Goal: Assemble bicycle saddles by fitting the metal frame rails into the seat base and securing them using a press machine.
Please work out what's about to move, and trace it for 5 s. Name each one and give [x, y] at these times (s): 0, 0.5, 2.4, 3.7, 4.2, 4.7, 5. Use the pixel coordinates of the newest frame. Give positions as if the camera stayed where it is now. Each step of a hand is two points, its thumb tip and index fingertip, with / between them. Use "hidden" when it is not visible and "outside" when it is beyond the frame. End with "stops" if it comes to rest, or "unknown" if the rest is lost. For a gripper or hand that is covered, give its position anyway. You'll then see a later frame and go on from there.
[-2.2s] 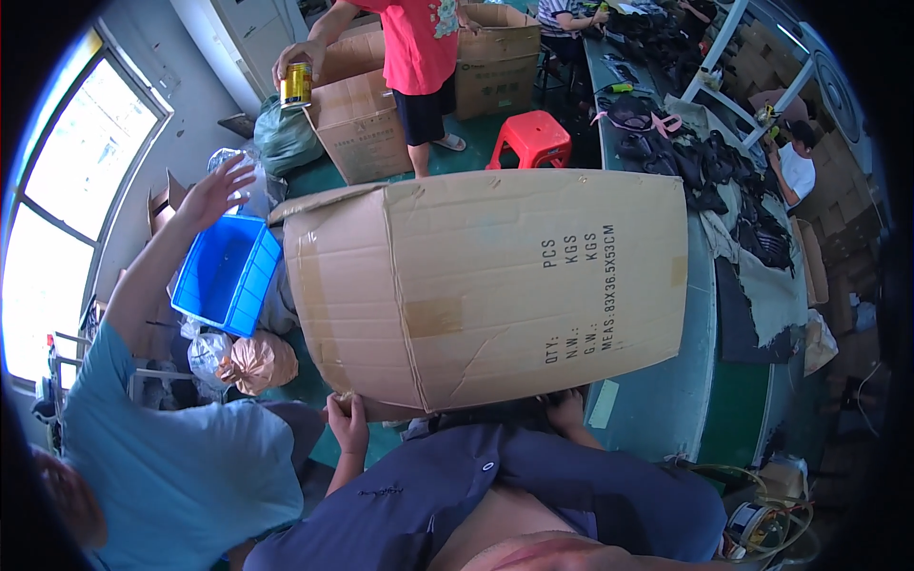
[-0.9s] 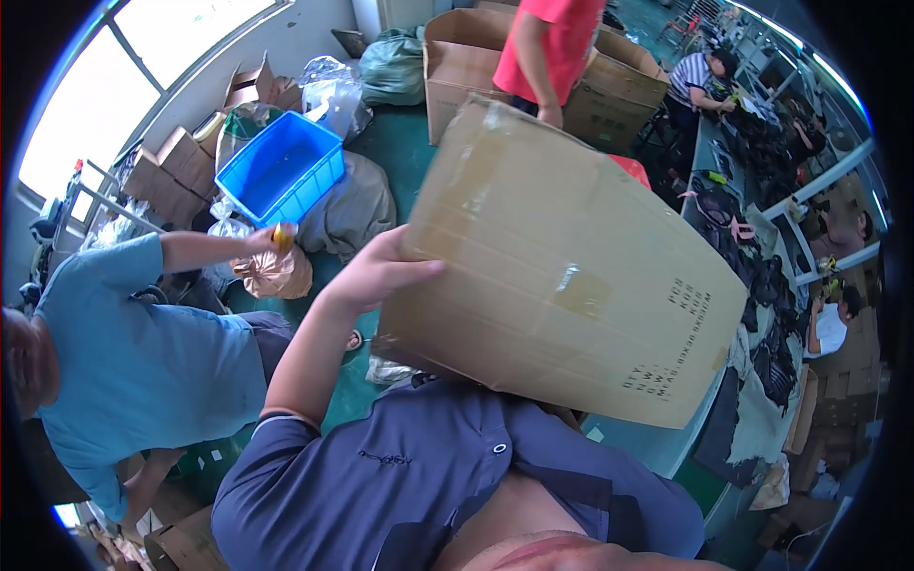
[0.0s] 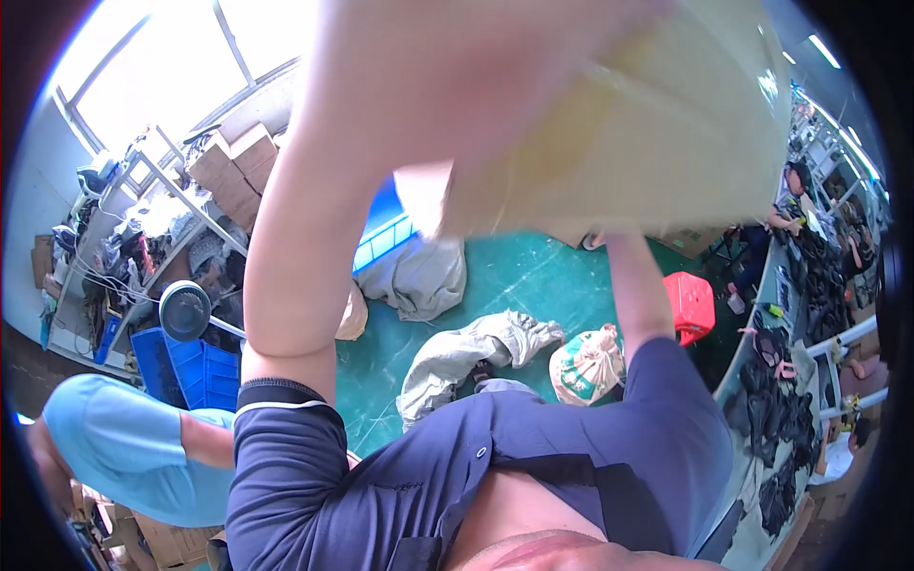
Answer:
empty cardboard box with printed measurements: [614, 128] [557, 198] stops
cardboard box of black saddles: hidden hidden [210, 560] [213, 565] [214, 557] [204, 518] [198, 486]
left hand: outside [410, 372]/[399, 364] unknown
right hand: [613, 127]/[597, 109] [473, 256]/[470, 253] [211, 372]/[211, 371] [229, 528]/[234, 530] [228, 518]/[230, 516] [223, 456]/[224, 453] [232, 423]/[235, 420]

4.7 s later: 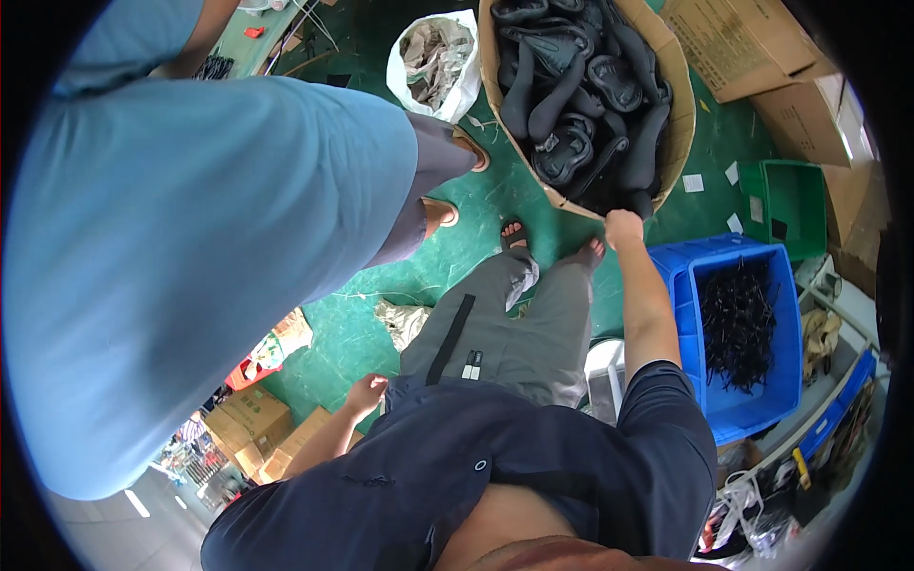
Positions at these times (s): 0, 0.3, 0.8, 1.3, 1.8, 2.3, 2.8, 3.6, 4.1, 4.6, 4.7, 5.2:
cardboard box of black saddles: [583, 103] [595, 189] [547, 297] [455, 319] [327, 331] [263, 351] [307, 349] [285, 367] [306, 358] [312, 354] [311, 352] [267, 403]
left hand: [386, 382]/[388, 382] [382, 421]/[380, 415] [321, 402]/[322, 401] [321, 434]/[323, 431] [288, 414]/[291, 413] [299, 418]/[303, 417] [330, 423]/[332, 420] [364, 393]/[371, 394] [370, 376]/[375, 377] [384, 382]/[396, 392] [388, 378]/[399, 389] [347, 415]/[352, 414]
right hand: [606, 225]/[609, 229] [575, 296]/[576, 297] [532, 343]/[534, 342] [490, 347]/[495, 344] [384, 318]/[394, 320] [278, 323]/[286, 320] [416, 359]/[421, 361] [362, 296]/[366, 284] [373, 250]/[384, 233] [380, 244]/[391, 228] [376, 246]/[387, 232] [305, 300]/[310, 287]

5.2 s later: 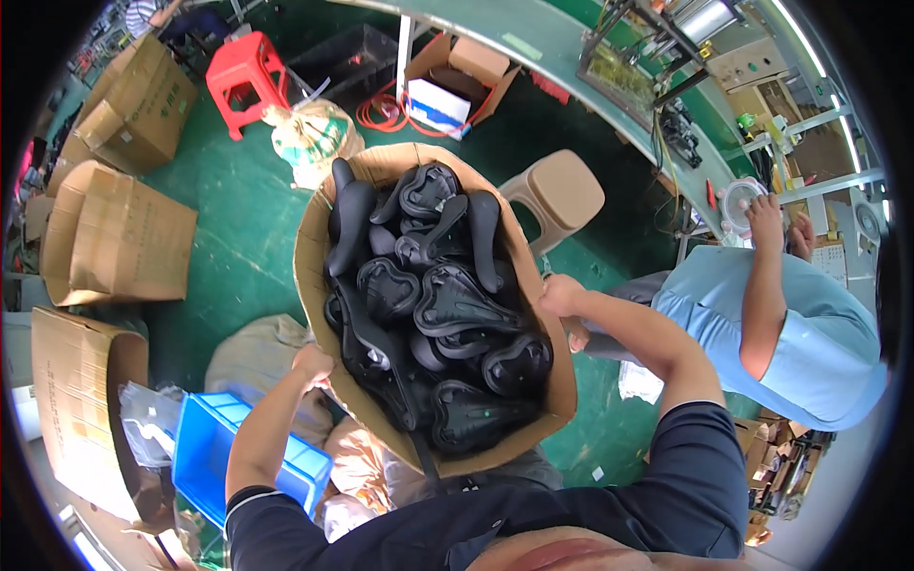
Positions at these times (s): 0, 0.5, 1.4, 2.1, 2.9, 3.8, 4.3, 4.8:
cardboard box of black saddles: [433, 307] [357, 139] outside outside [352, 3] outside [215, 21] [253, 38]
black bicycle saddle: [517, 364] [517, 364] [517, 364] [517, 364] [517, 364] [465, 183] [485, 222] [502, 209]
left hand: [329, 363]/[329, 364] [141, 162]/[130, 173] [143, 2]/[140, 3] unknown
right hand: [540, 304]/[549, 304] [615, 146]/[636, 163] outside/[539, 12] [466, 55]/[473, 58] [483, 113]/[469, 116] [529, 118]/[488, 114] [488, 182]/[469, 175] [512, 177]/[492, 180]

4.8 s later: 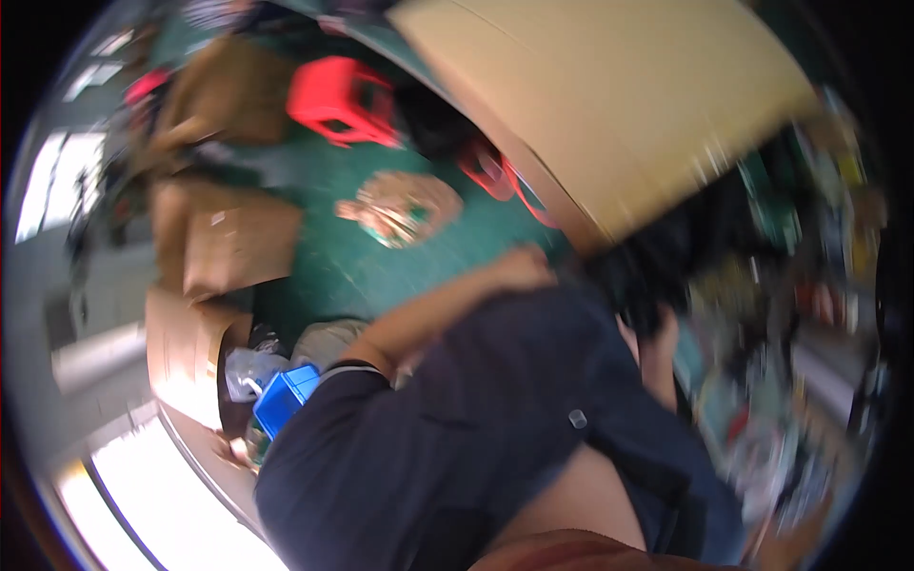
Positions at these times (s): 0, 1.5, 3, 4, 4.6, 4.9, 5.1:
black bicycle saddle: hidden [660, 284] [714, 159] hidden [762, 161] hidden hidden
black bicycle saddle: [640, 307] [678, 272] [613, 243] [617, 276] [710, 225] [721, 133] [719, 146]
left hand: [553, 279]/[541, 275] [640, 279]/[631, 278] [673, 174]/[693, 162] [599, 292]/[601, 278] [573, 271]/[575, 263] [586, 264]/[589, 260] [585, 261]/[587, 257]
right hand: [661, 306]/[650, 294] [692, 206]/[691, 197] [614, 288]/[636, 270] [635, 273]/[612, 274] [731, 267]/[727, 252] [761, 189]/[753, 181] [759, 182]/[755, 184]

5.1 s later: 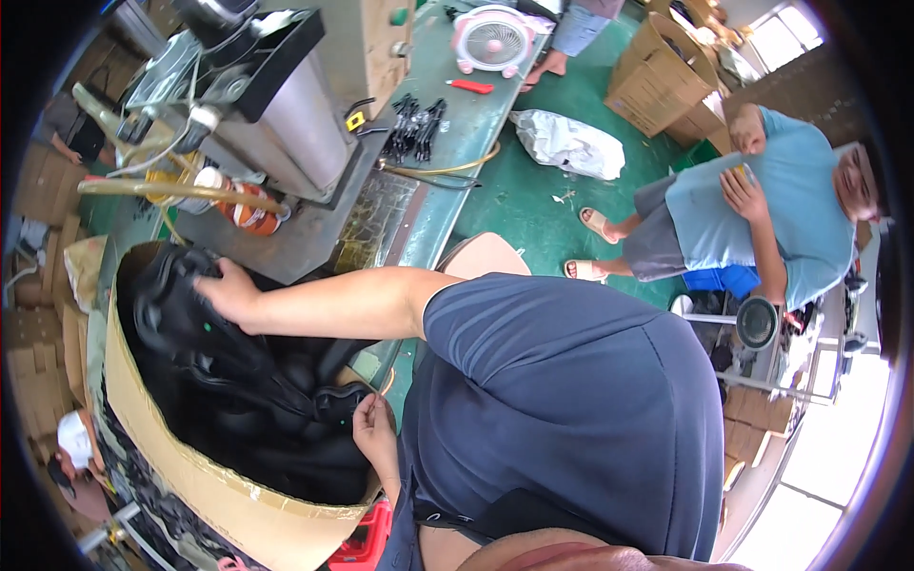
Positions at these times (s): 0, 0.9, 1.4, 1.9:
black bicycle saddle: hidden [394, 335] [485, 283] [508, 291]
left hand: [374, 400]/[370, 394] [386, 379]/[377, 366] [409, 375]/[395, 373] [417, 373]/[409, 372]
right hand: [195, 280]/[201, 267] [385, 305]/[376, 285] [473, 257]/[474, 260] [499, 266]/[505, 269]

